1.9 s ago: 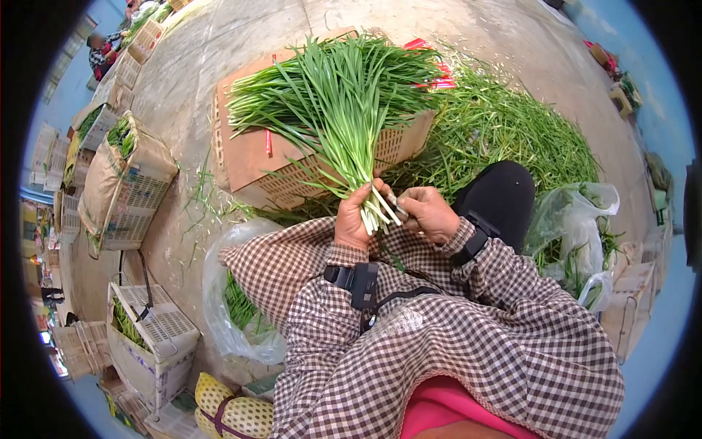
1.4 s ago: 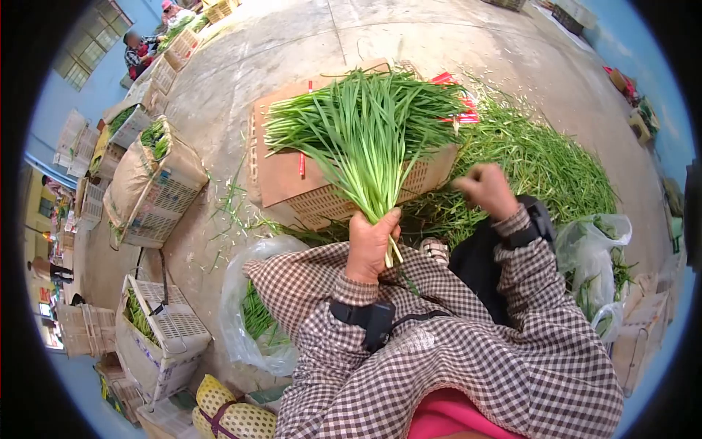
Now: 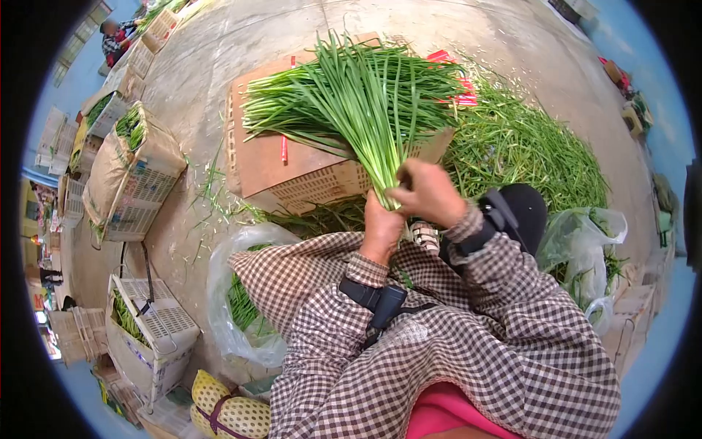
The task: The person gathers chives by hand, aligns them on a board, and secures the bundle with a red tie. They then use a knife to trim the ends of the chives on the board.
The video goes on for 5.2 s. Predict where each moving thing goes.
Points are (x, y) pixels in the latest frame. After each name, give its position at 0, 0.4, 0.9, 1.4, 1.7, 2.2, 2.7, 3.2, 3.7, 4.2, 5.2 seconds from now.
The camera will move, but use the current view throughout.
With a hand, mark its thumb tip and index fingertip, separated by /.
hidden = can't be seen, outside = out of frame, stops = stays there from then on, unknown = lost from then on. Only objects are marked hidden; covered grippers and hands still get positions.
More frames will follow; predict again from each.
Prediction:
handful of green chives: (369, 132) (376, 141) (371, 135) (369, 138) (366, 138) (374, 138) (366, 136) (408, 141) (448, 293) (474, 206) (401, 266)
left hand: (413, 199)/(397, 180) (397, 199)/(402, 190) (395, 195)/(396, 190) (394, 192)/(397, 190) (394, 194)/(395, 190) (396, 196)/(400, 191) (387, 193)/(393, 192) (416, 222)/(414, 207) (413, 326)/(413, 316) (343, 255)/(323, 203) (363, 203)/(376, 190)
right hand: (392, 187)/(404, 179) (411, 178)/(409, 180) (404, 203)/(406, 203) (405, 203)/(409, 208) (422, 205)/(429, 206) (407, 215)/(409, 218) (416, 235)/(420, 236) (412, 270)/(360, 224) (438, 297)/(436, 285) (460, 230)/(445, 204) (341, 226)/(328, 197)

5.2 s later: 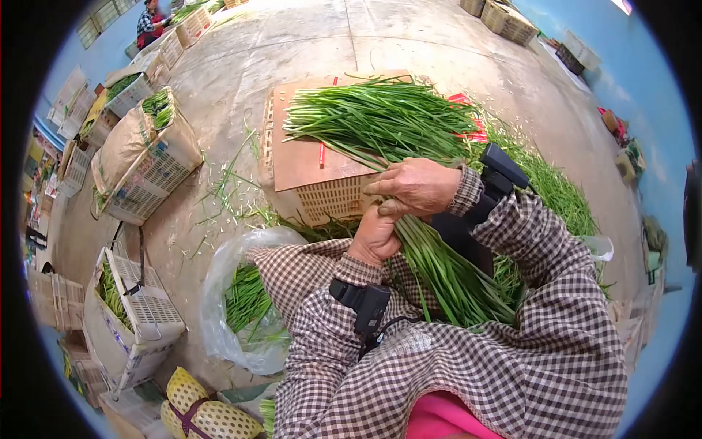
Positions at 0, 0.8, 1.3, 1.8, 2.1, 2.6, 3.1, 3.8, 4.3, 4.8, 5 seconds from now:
handful of green chives: (430, 255) (376, 202) (393, 67) (356, 90) hidden hidden hidden hidden hidden hidden hidden
large bundle of green chives: (378, 119) (378, 119) (378, 119) (362, 118) (357, 117) (363, 121) (358, 129) (392, 117) (385, 112) (382, 107) (368, 129)
red tie: (322, 155) (322, 155) (322, 155) (322, 155) (322, 155) (322, 155) (322, 155) (322, 155) (334, 87) (328, 94) (328, 103)
left hand: (403, 198)/(413, 190) (288, 157)/(297, 153) (308, 87)/(297, 71) (323, 115)/(333, 89) (328, 135)/(344, 90) (328, 136)/(342, 95) (331, 128)/(338, 94) (335, 130)/(340, 95) (333, 137)/(338, 92) (340, 135)/(337, 104) (339, 144)/(335, 106)
right hand: (385, 212)/(374, 189) (408, 225)/(408, 205) (413, 81)/(409, 76) (370, 103)/(372, 101) (369, 106)/(371, 104) (345, 97)/(346, 93) (353, 101)/(353, 100) (335, 134)/(329, 125) (339, 123)/(338, 123) (335, 120)/(334, 118) (338, 82)/(339, 75)

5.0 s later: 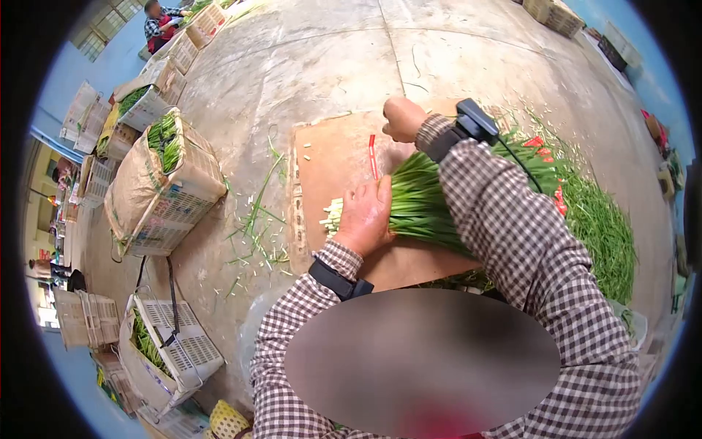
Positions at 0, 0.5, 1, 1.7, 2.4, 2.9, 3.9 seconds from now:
large bundle of green chives: (428, 203) (422, 204) (450, 177) (452, 176) (462, 189) (476, 183) (475, 177)
red tie: (373, 159) (378, 169) (378, 217) (392, 226) (392, 241) (390, 245) (365, 211)
left hand: (390, 226)/(384, 177) (389, 223)/(374, 177) (390, 226)/(374, 180) (396, 233)/(389, 203) (375, 253)/(372, 207) (387, 234)/(382, 229) (370, 206)/(373, 213)
right hand: (385, 128)/(385, 115) (378, 153)/(376, 152) (380, 213)/(383, 207) (392, 219)/(393, 212) (390, 226)/(392, 220) (387, 225)/(391, 218) (380, 231)/(382, 223)

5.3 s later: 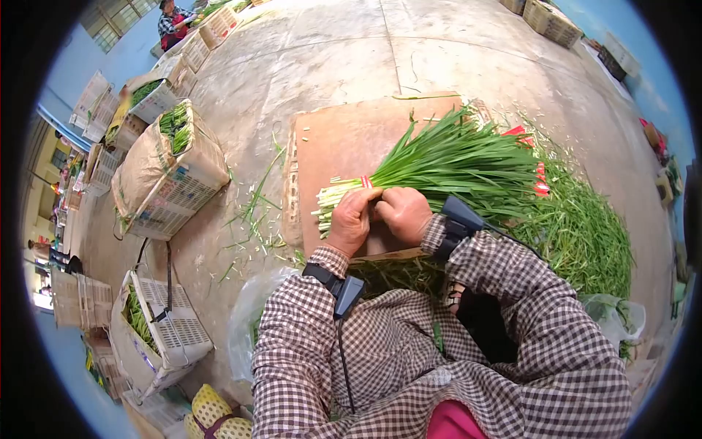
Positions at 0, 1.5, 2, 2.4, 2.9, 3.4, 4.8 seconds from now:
large bundle of green chives: (428, 170) (425, 170) (429, 170) (429, 170) (423, 168) (431, 166) (418, 181)
red tie: (365, 183) (374, 205) (370, 179) (369, 178) (369, 179) (372, 203) hidden
left hand: (367, 202)/(376, 188) (362, 200)/(359, 190) (366, 180)/(366, 174) (370, 178)/(360, 161) (371, 196)/(371, 184) (368, 193)/(367, 190) (388, 275)/(383, 261)
right hand: (381, 215)/(385, 210) (376, 179)/(379, 178) (375, 207)/(376, 198) (376, 212)/(378, 206) (371, 194)/(377, 192) (376, 176)/(376, 176) (375, 197)/(362, 175)

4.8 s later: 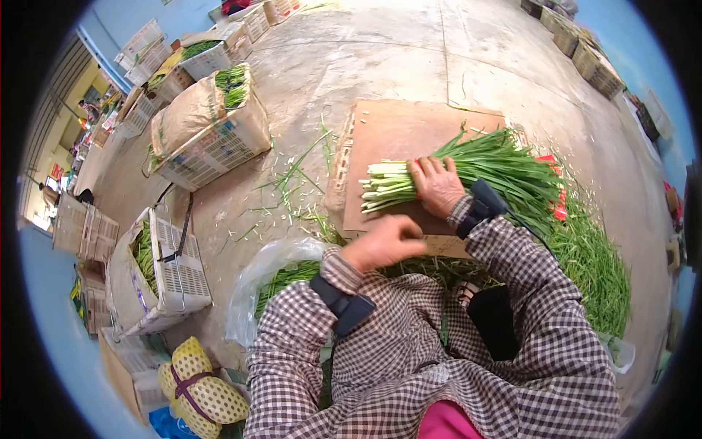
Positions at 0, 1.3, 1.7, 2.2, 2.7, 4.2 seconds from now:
large bundle of green chives: (461, 176) (435, 199) (445, 205) (430, 183) (414, 157) (388, 173)
red tie: hidden hidden (448, 202) (433, 185) hidden hidden
knife with wooden handle: hidden hidden hidden hidden (594, 299) (490, 188)
left hand: (422, 247)/(419, 237) (437, 234)/(458, 180) (445, 210)/(461, 178) (421, 181)/(437, 153) (451, 196)/(465, 146) (452, 189)/(453, 169)
right hand: (421, 181)/(415, 160) (509, 325)/(510, 332) (507, 354)/(504, 357) (524, 311)/(530, 314) (582, 318)/(579, 317) (493, 242)/(502, 237)

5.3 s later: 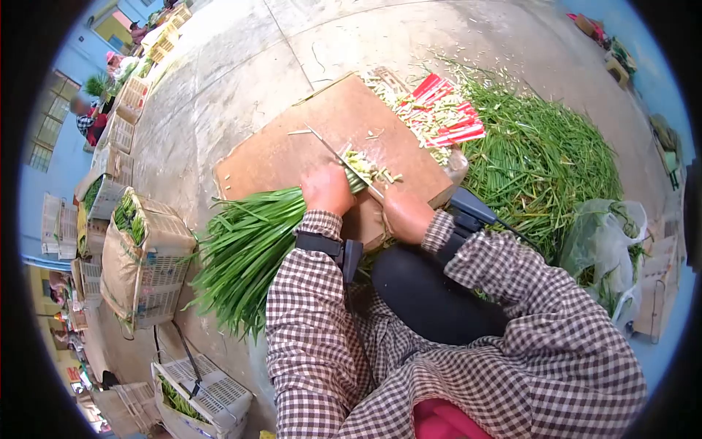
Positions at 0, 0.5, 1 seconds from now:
knife with wooden handle: (349, 167) (351, 170) (380, 138)
right hand: (384, 216)/(392, 209) (380, 209)/(376, 196) (404, 169)/(402, 163)

